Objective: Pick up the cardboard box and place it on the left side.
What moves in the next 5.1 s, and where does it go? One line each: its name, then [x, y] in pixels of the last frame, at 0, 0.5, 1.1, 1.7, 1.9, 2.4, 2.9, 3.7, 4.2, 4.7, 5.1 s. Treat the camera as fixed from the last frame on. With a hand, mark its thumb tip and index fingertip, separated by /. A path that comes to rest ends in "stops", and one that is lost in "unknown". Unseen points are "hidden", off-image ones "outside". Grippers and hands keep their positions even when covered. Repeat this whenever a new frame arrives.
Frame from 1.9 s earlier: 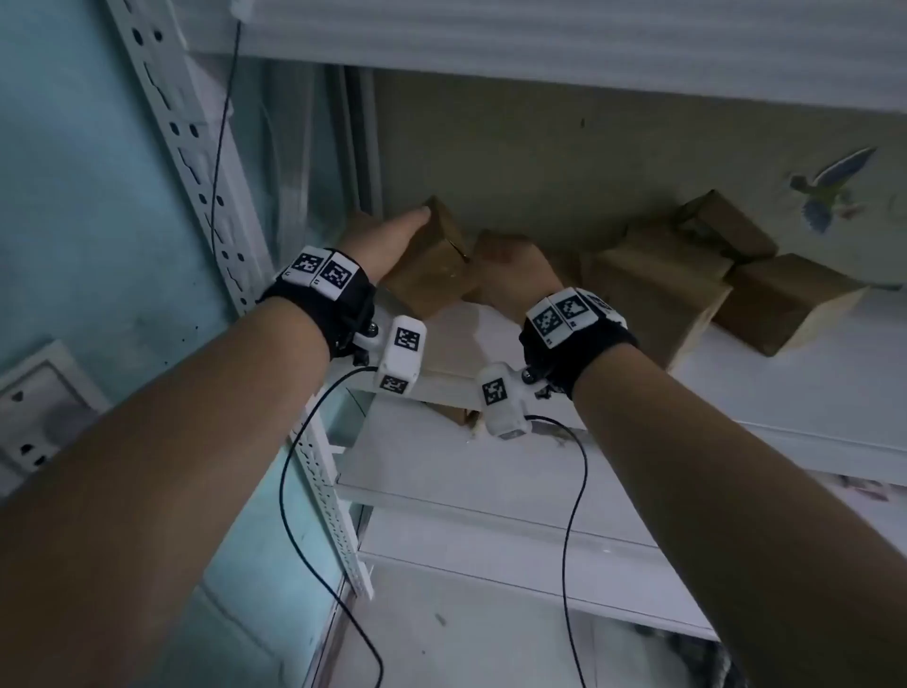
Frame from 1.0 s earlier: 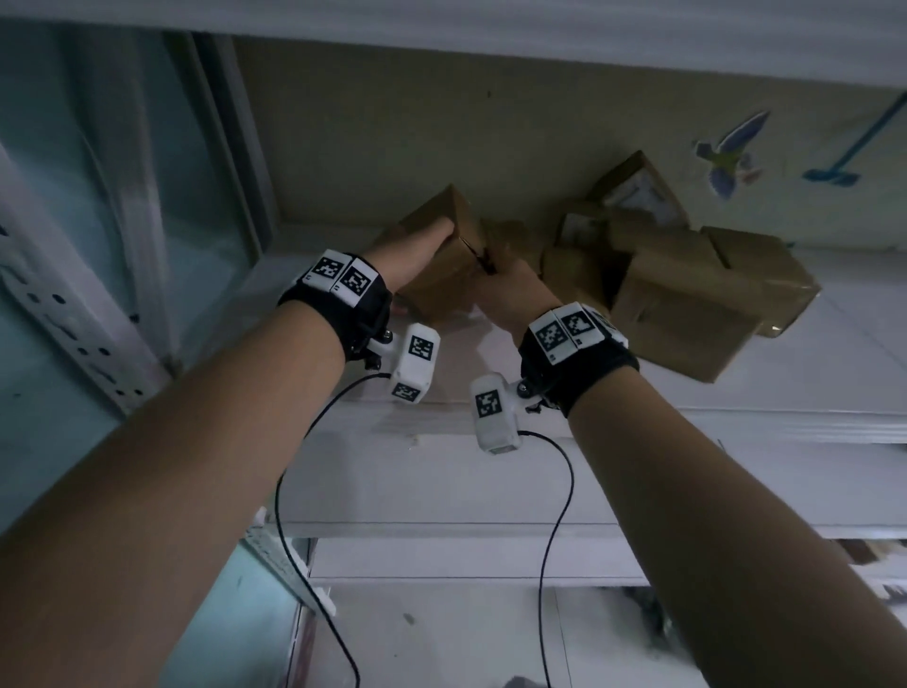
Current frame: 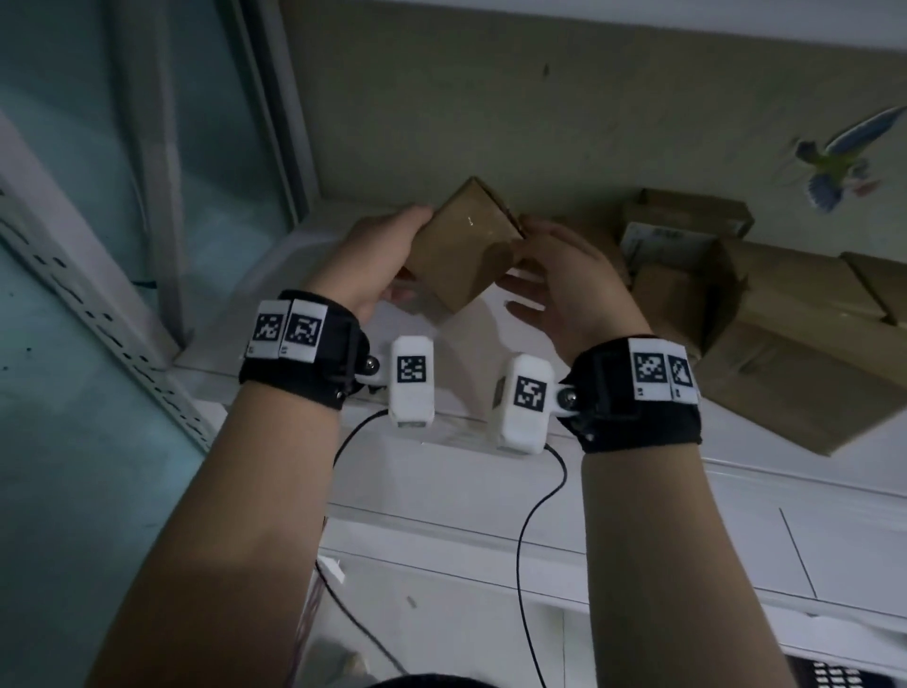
wide cardboard box with white label: [463, 244] [461, 205] [441, 232] [451, 235] [438, 247] [424, 208] [418, 165] [426, 167] [420, 164] stops
slim cardboard box with white label: [595, 241] [595, 241] [595, 241] [595, 241] [595, 241] [595, 241] [595, 241] [595, 241] [595, 241] [595, 241] [577, 252]
left hand: [429, 201]/[444, 234] [402, 164]/[438, 157] [430, 195]/[439, 149] [400, 153]/[427, 162] [395, 162]/[403, 149] [381, 155]/[368, 138] [385, 138]/[383, 135] [393, 155]/[387, 150] [391, 169]/[398, 172] [434, 162]/[434, 172] [506, 201]/[518, 218]
right hand: [515, 244]/[510, 224] [491, 219]/[483, 246] [518, 215]/[490, 249] [494, 198]/[465, 216] [496, 218]/[453, 234] [449, 218]/[466, 190] [435, 157]/[457, 146] [445, 126]/[459, 162] unknown

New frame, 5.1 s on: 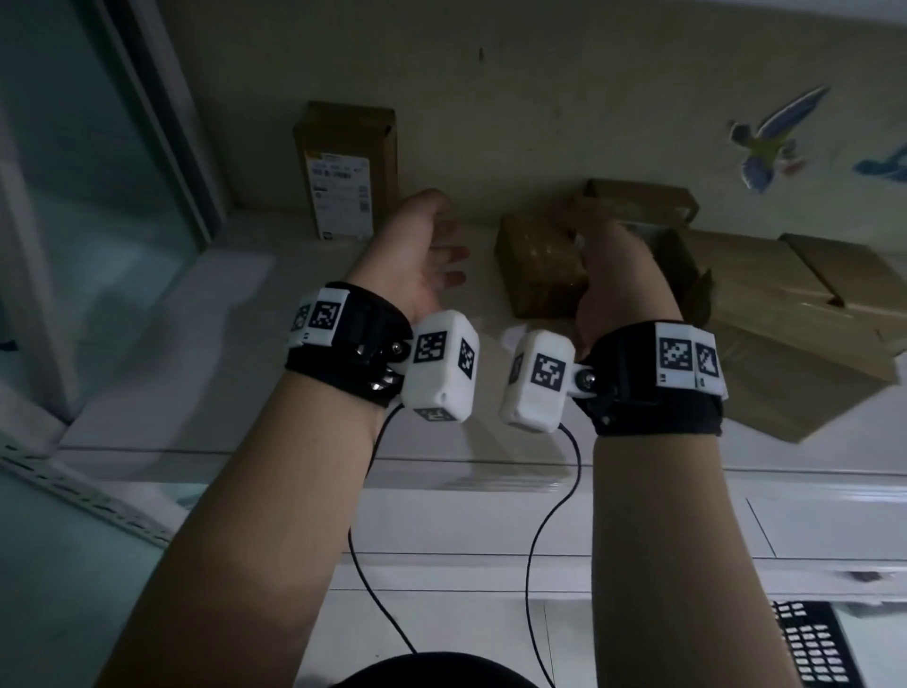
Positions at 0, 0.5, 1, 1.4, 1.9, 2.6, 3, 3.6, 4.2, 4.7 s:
slim cardboard box with white label: [541, 264] [551, 269] [499, 274] [416, 280] [400, 252] [418, 267] [419, 265] [429, 255] [465, 226] [449, 183]
left hand: [454, 208]/[468, 224] [482, 208]/[497, 223] [431, 221]/[458, 234] [373, 221]/[388, 212] [365, 222]/[374, 191] [355, 242]/[369, 242] [369, 273]/[360, 252] [432, 314]/[418, 279] [408, 256]/[416, 254] [343, 161]/[344, 167]
right hand: [561, 224]/[560, 226] [549, 234]/[532, 238] [529, 235]/[514, 250] [451, 243]/[442, 246] [434, 233]/[416, 253] [506, 231]/[422, 270] [519, 235]/[480, 257] [430, 295]/[438, 271] [455, 252]/[475, 244] [447, 195]/[484, 182]

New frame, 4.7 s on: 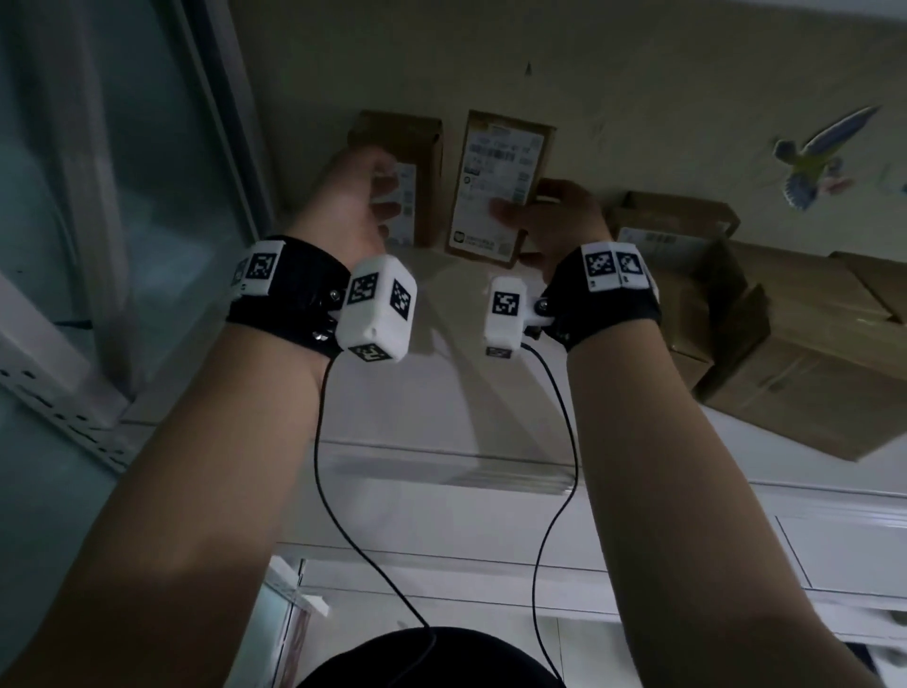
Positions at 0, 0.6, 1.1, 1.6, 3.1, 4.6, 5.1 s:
slim cardboard box with white label: [497, 189] [481, 196] [473, 188] [475, 181] [480, 175] stops
medium cardboard box with white label: [685, 326] [685, 326] [685, 326] [685, 326] [685, 326] [610, 311] [560, 301]
left hand: [398, 165]/[397, 171] [443, 139]/[439, 150] [431, 137]/[423, 145] [429, 132]/[427, 147] [523, 148]/[538, 146] [561, 269]/[545, 281] [512, 258]/[534, 260]
right hand: [493, 201]/[528, 190] [479, 200]/[491, 209] [476, 197]/[486, 192] [461, 218]/[481, 186] [553, 218]/[545, 222] [620, 292]/[627, 255] [569, 280]/[571, 272]

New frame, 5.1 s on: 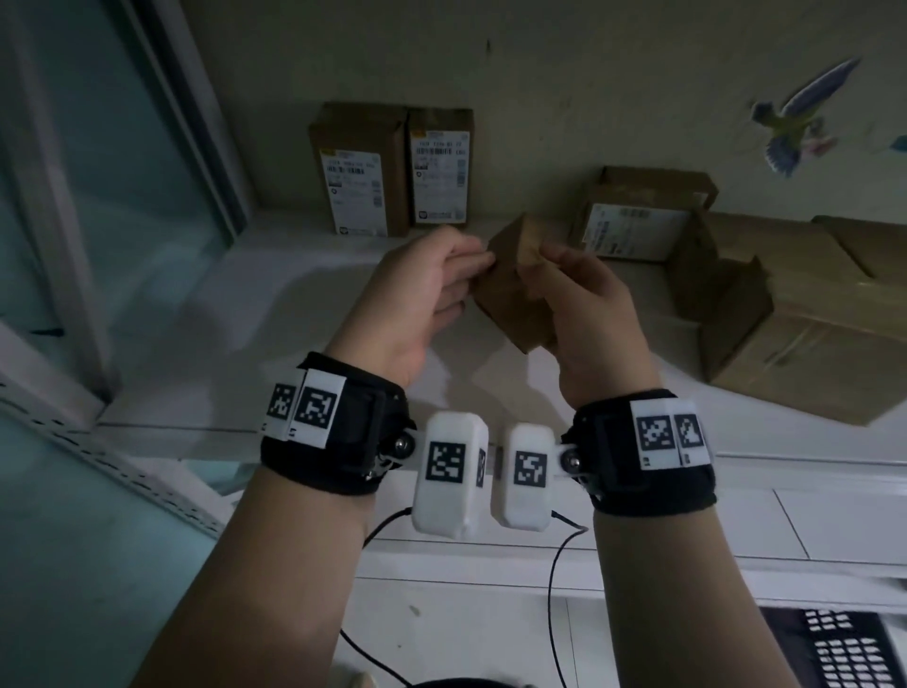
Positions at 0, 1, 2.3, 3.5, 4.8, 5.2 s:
medium cardboard box with white label: [516, 284] [517, 274] [513, 143] [513, 182] [509, 184] [503, 178]
left hand: [465, 243]/[491, 244] [441, 236]/[449, 229] [450, 170]/[464, 174] [450, 170]/[460, 176] [444, 174]/[465, 182] [437, 179]/[451, 174]
right hand: [527, 262]/[533, 254] [558, 280]/[495, 264] [533, 173]/[537, 154] [524, 197]/[534, 175] [508, 183]/[504, 190] [515, 191]/[506, 185]

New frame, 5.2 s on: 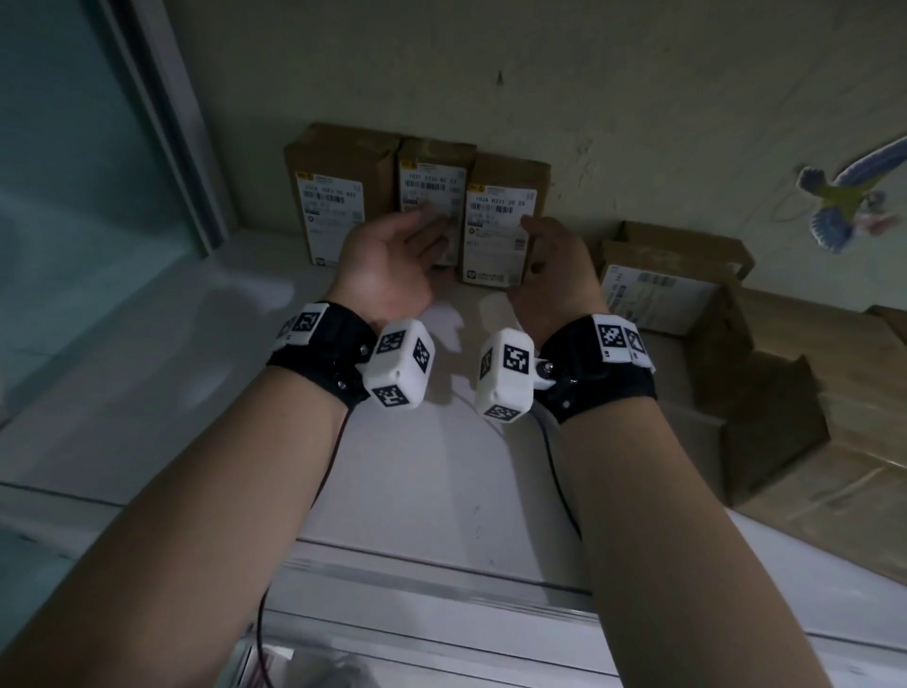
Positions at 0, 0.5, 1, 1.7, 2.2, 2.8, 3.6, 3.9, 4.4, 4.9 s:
medium cardboard box with white label: [502, 223] [503, 217] [500, 215] [515, 205] stops
small taped cardboard box with white label: [658, 292] [658, 292] [658, 292] [658, 292] [658, 292] [658, 292] [658, 292] [658, 293] [632, 274] [630, 286]
left hand: [424, 216]/[441, 212] [425, 210]/[445, 209] [435, 216]/[460, 221] [337, 190]/[344, 175] [323, 218]/[334, 215] [412, 202]/[430, 204] [686, 199]/[676, 222] [639, 224]/[641, 242] [578, 215]/[606, 234] [669, 225]/[678, 204]
right hand: [514, 238]/[504, 230] [510, 258]/[524, 233] [500, 292]/[509, 246] [506, 292]/[533, 234] [485, 282]/[508, 258] [588, 256]/[568, 238] [773, 308]/[765, 315] [760, 249]/[724, 279] [725, 270]/[687, 286] [671, 306]/[657, 318]

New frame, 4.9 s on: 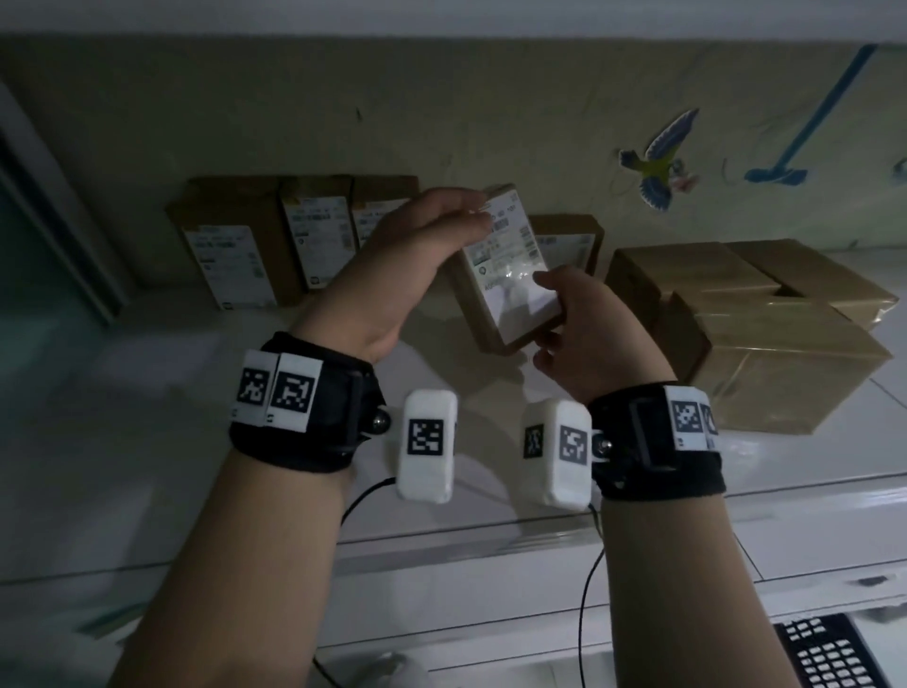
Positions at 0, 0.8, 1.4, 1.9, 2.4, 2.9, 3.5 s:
small taped cardboard box with white label: [503, 270] [504, 236] [494, 202] [459, 240] [454, 230] stops
left hand: [493, 218]/[501, 201] [439, 241]/[468, 221] [397, 179]/[399, 200] [391, 200]/[397, 215] [392, 203]/[390, 193] [391, 235]/[388, 197] [387, 245]/[387, 199]
right hand: [531, 279]/[525, 291] [495, 268]/[500, 263] [486, 221]/[515, 211] [459, 259]/[480, 240] [477, 255]/[483, 239] [458, 266]/[474, 259] [463, 285]/[479, 265]

